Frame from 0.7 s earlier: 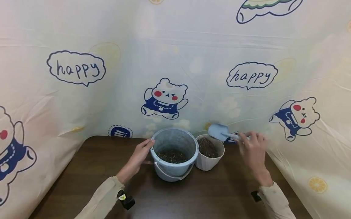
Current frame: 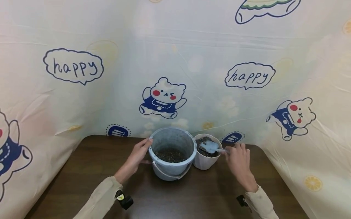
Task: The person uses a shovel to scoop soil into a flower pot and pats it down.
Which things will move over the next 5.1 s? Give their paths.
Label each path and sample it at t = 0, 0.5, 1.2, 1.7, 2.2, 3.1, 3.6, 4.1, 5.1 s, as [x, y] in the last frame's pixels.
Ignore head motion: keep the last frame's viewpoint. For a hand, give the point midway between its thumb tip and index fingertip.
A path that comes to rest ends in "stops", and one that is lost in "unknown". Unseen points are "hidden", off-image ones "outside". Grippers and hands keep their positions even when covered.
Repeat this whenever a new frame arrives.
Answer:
small light blue shovel: [216, 148] [218, 146] [219, 151] [220, 145] [214, 148] [219, 152] [220, 149] [220, 143] [181, 152]
right hand: [219, 151] [220, 151] [219, 153] [222, 145] [215, 151] [220, 154] [223, 152] [223, 144] [188, 143]

